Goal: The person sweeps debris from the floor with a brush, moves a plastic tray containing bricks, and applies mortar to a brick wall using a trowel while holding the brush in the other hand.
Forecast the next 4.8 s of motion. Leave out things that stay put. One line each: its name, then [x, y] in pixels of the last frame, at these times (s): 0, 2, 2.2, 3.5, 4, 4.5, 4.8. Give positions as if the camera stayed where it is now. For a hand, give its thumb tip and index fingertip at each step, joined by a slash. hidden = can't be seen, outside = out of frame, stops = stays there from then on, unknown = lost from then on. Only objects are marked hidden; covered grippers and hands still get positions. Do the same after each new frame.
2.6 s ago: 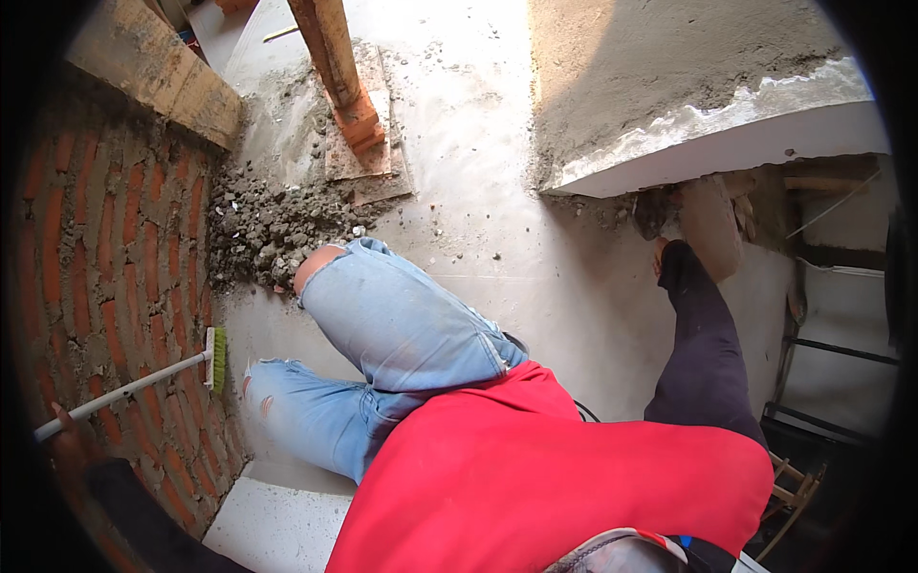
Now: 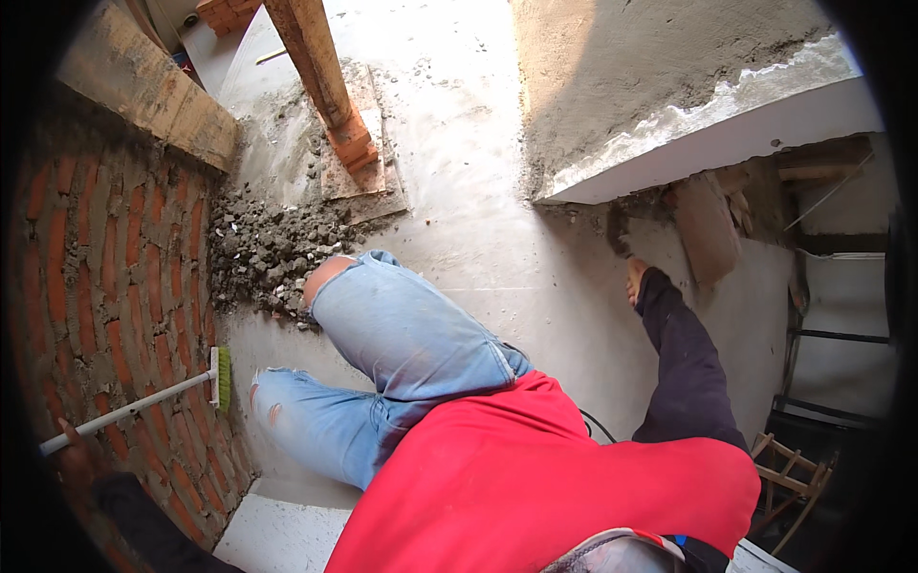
metal trowel with wooden handle: [620, 238] [471, 270] [558, 276] [316, 236] [290, 215] [258, 180] [261, 225]
long-handled brush with green bristles: [141, 404] hidden [141, 411] [167, 451] stops
right hand: [633, 258]/[626, 277] [504, 302]/[516, 316] [579, 295]/[576, 317] [340, 247]/[348, 233] [306, 220]/[317, 210] [273, 190]/[292, 184] [279, 225]/[294, 218]

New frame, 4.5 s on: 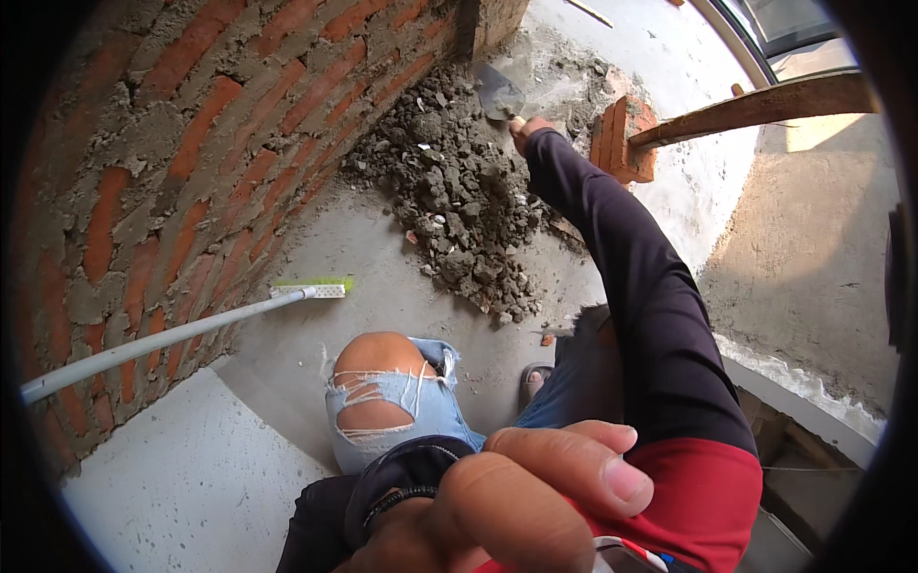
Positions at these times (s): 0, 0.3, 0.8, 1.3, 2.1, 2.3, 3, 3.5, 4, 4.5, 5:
metal trowel with wooden handle: [503, 100] [480, 145] [477, 142] [487, 141] [543, 175] [479, 212] [457, 194] [568, 303] [701, 409] [613, 361] [487, 280]
left hand: [549, 554]/outside [452, 515]/[475, 543] [420, 534]/[431, 520] [572, 442]/[577, 404] [540, 504]/[550, 487] [536, 499]/[537, 478] [539, 516]/[546, 488] [567, 485]/[582, 457] [597, 479]/[609, 457] [581, 472]/[590, 448] [551, 495]/[554, 475]
right hand: [512, 125]/[529, 137] [502, 167]/[516, 172] [504, 172]/[516, 172] [523, 171]/[531, 174] [546, 224]/[556, 232] [483, 237]/[495, 236] [487, 232]/[494, 231] [579, 351]/[581, 347] [688, 431]/[682, 438] [599, 401]/[602, 406] [494, 303]/[503, 310]

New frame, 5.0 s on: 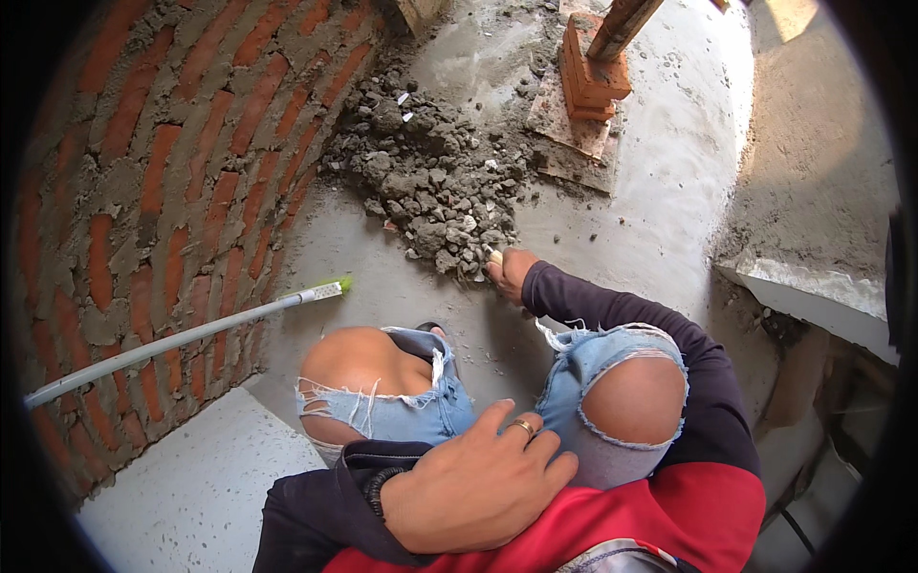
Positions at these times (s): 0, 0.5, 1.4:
metal trowel with wooden handle: [483, 246] [509, 256] [763, 350]
left hand: [545, 491]/[550, 464] [553, 493]/[564, 464] [614, 459]/[619, 431]
right hand: [496, 269]/[511, 276] [534, 279]/[546, 283] [751, 374]/[740, 388]

